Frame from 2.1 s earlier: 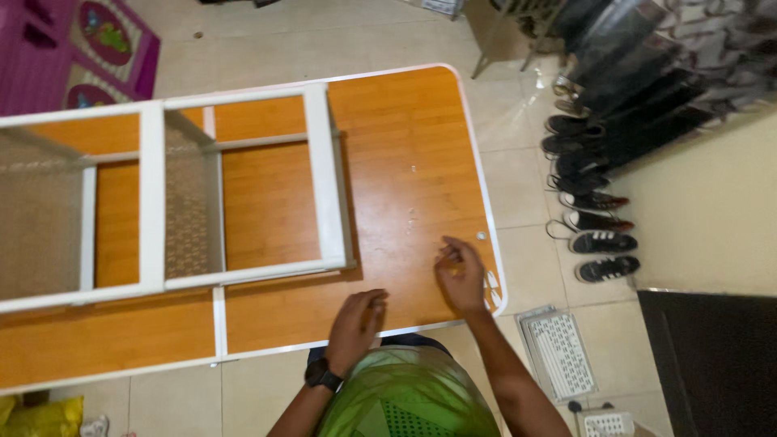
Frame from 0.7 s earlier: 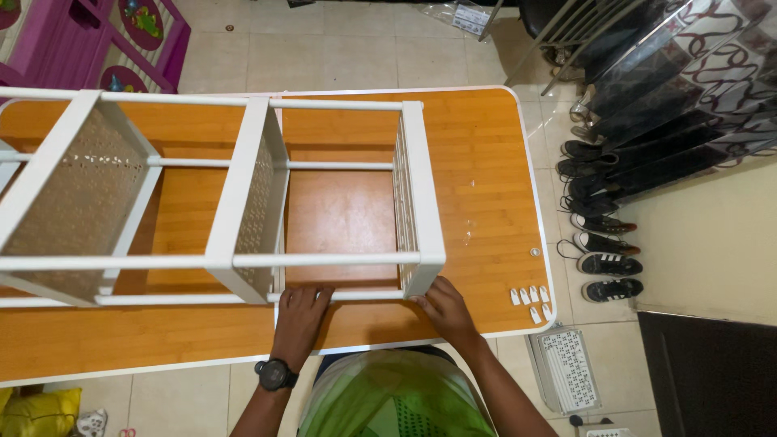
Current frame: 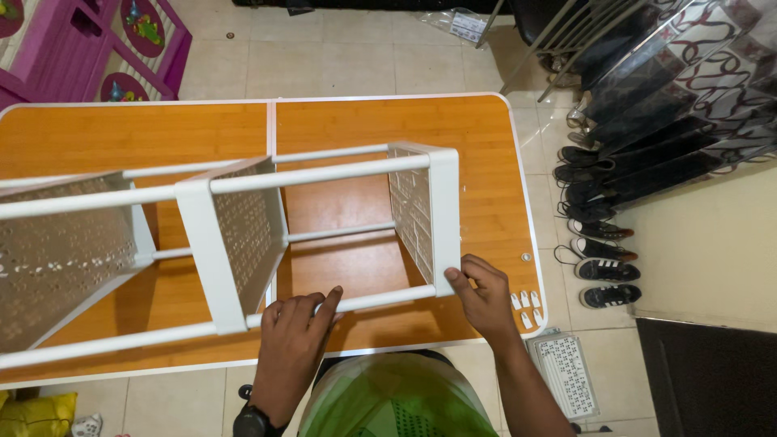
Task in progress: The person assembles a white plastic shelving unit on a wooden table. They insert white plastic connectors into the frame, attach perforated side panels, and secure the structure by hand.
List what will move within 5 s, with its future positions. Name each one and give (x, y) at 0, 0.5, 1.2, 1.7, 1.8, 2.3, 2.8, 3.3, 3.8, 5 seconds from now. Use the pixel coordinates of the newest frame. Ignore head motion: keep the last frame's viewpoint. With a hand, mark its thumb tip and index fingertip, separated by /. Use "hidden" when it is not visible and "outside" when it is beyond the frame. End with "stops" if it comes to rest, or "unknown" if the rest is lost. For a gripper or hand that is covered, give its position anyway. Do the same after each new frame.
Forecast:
white plastic shelving unit: (231, 243) (244, 212) (256, 212) (259, 227) (255, 225) (254, 219) (252, 217) (250, 217) (248, 217) (242, 217)
left hand: (336, 321)/(336, 289) (334, 282)/(336, 252) (441, 270)/(443, 234) (444, 234)/(443, 206) (442, 234)/(442, 205) (438, 235)/(441, 203) (439, 236)/(442, 203) (430, 237)/(440, 202) stops
right hand: (447, 268)/(461, 283) (455, 232)/(462, 262) (469, 267)/(464, 244) (458, 266)/(457, 245) (460, 266)/(459, 248) (459, 260)/(459, 248) (445, 272)/(458, 243) (440, 266)/(431, 233) (440, 267)/(426, 230) (458, 265)/(460, 247)

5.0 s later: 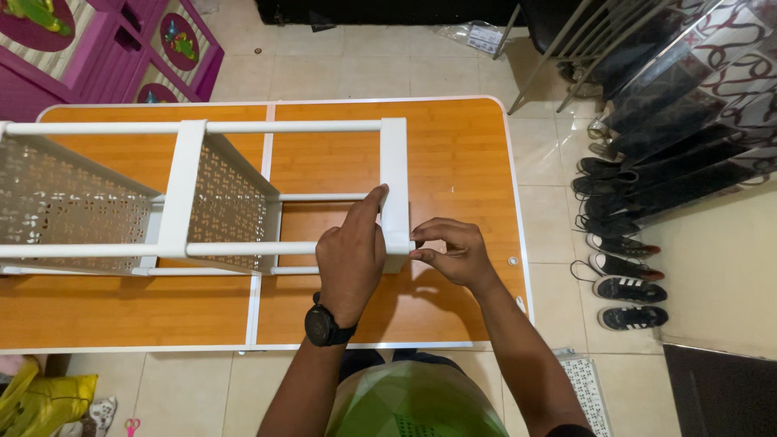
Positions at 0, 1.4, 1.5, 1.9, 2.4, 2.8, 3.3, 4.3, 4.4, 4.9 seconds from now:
small round white end cap: (413, 245) (418, 247) (432, 249) (463, 256) (524, 260) (529, 272) (531, 287) (510, 266) stops
left hand: (373, 223)/(381, 187) (372, 223)/(381, 185) (372, 223)/(380, 186) (372, 214)/(375, 182) (504, 270)/(509, 258) (487, 275)/(496, 244) (493, 273)/(504, 254) (483, 277)/(494, 257) (487, 275)/(499, 253) (437, 303)/(444, 288)
right hand: (410, 255)/(414, 237) (418, 255)/(422, 238) (428, 258)/(433, 240) (462, 265)/(472, 248) (540, 276)/(544, 268) (530, 275)/(542, 261) (524, 280)/(532, 277) (513, 272)/(522, 263) (516, 274)/(528, 262) (470, 268)/(473, 241)

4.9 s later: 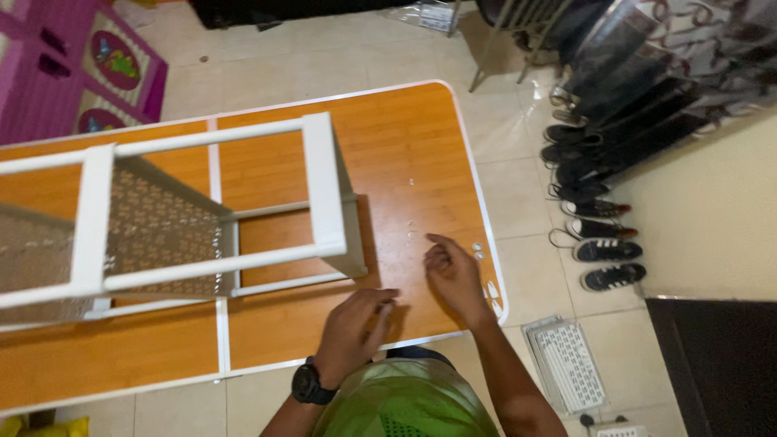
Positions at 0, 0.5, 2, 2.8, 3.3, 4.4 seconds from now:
white plastic shelving unit: (158, 231) (168, 217) (145, 218) (154, 218) (164, 219) (171, 221)
left hand: (389, 309)/(394, 293) (294, 296)/(282, 273) (253, 288)/(249, 278) (301, 272)/(297, 246) (326, 237)/(315, 215) (323, 235)/(313, 214)
right hand: (430, 263)/(430, 236) (360, 277)/(354, 265) (348, 266)/(350, 269) (353, 279)/(359, 263) (348, 282)/(359, 265) (365, 278)/(364, 266)

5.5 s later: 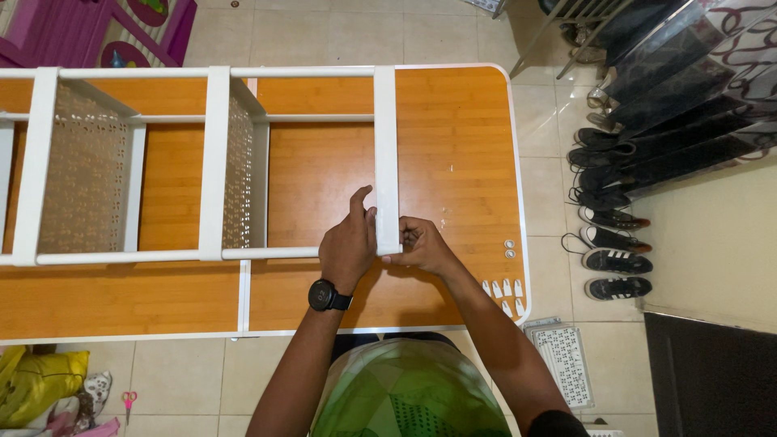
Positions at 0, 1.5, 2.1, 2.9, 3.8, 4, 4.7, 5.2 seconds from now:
white plastic shelving unit: (211, 170) (210, 169) (227, 161) (227, 161) (227, 161) (218, 162) (204, 166) (192, 179)
small round white end cap: (402, 248) (419, 245) (510, 269) (514, 257) stops
left hand: (374, 210)/(366, 186) (379, 215)/(371, 190) (491, 267)/(493, 263) (492, 266)/(500, 252) (374, 279)/(374, 264) (325, 271)/(313, 247) (301, 263)/(305, 256) (287, 278)/(283, 259)
right hand: (385, 259)/(390, 241) (419, 256)/(421, 241) (504, 275)/(513, 264) (508, 260)/(519, 260) (429, 259)/(434, 242) (395, 261)/(395, 241) (395, 263)/(390, 253) (401, 272)/(404, 260)

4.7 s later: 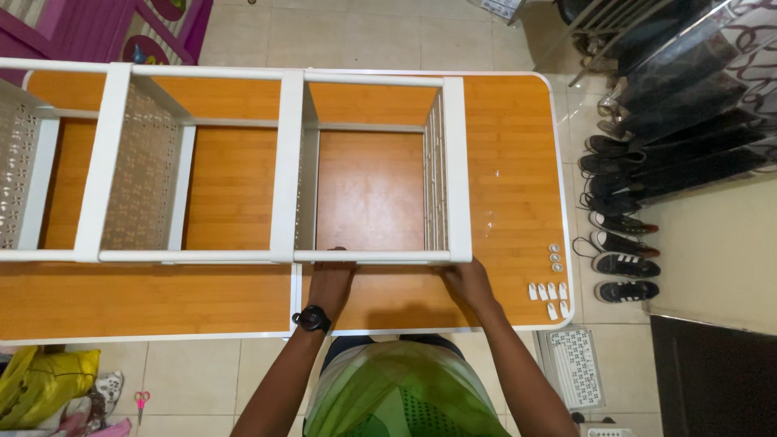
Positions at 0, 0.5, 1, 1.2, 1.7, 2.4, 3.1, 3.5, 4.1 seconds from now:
white plastic shelving unit: (255, 170) (255, 184) (257, 192) (264, 176) (270, 166) (288, 168) (279, 169) stops
small round white end cap: hidden hidden (496, 248) (497, 233) (492, 226) (496, 223) (486, 220) stops
left hand: (350, 269)/(354, 261) (353, 283)/(349, 264) (350, 268)/(346, 239) (349, 248)/(345, 221) (358, 233)/(349, 203) (495, 194)/(491, 159) (478, 183)/(475, 163) stops
right hand: (443, 268)/(437, 259) (460, 278)/(462, 266) (490, 247)/(489, 241) (493, 229)/(492, 225) (492, 223)/(488, 216) (482, 239)/(500, 215) (468, 231)/(468, 204) (469, 230)/(465, 202) (487, 228)/(486, 211)

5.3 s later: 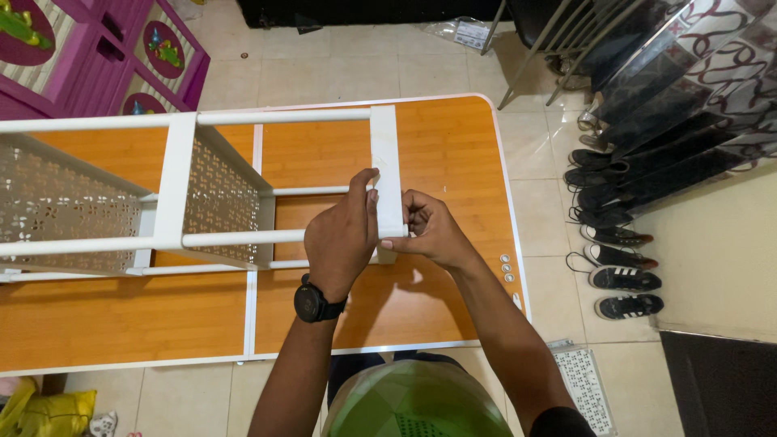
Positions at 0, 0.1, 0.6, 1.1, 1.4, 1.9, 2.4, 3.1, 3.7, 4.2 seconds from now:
right hand: (386, 243)/(403, 220) (386, 243)/(392, 218) (382, 242)/(374, 210) (399, 245)/(405, 221) (405, 240)/(407, 225) stops

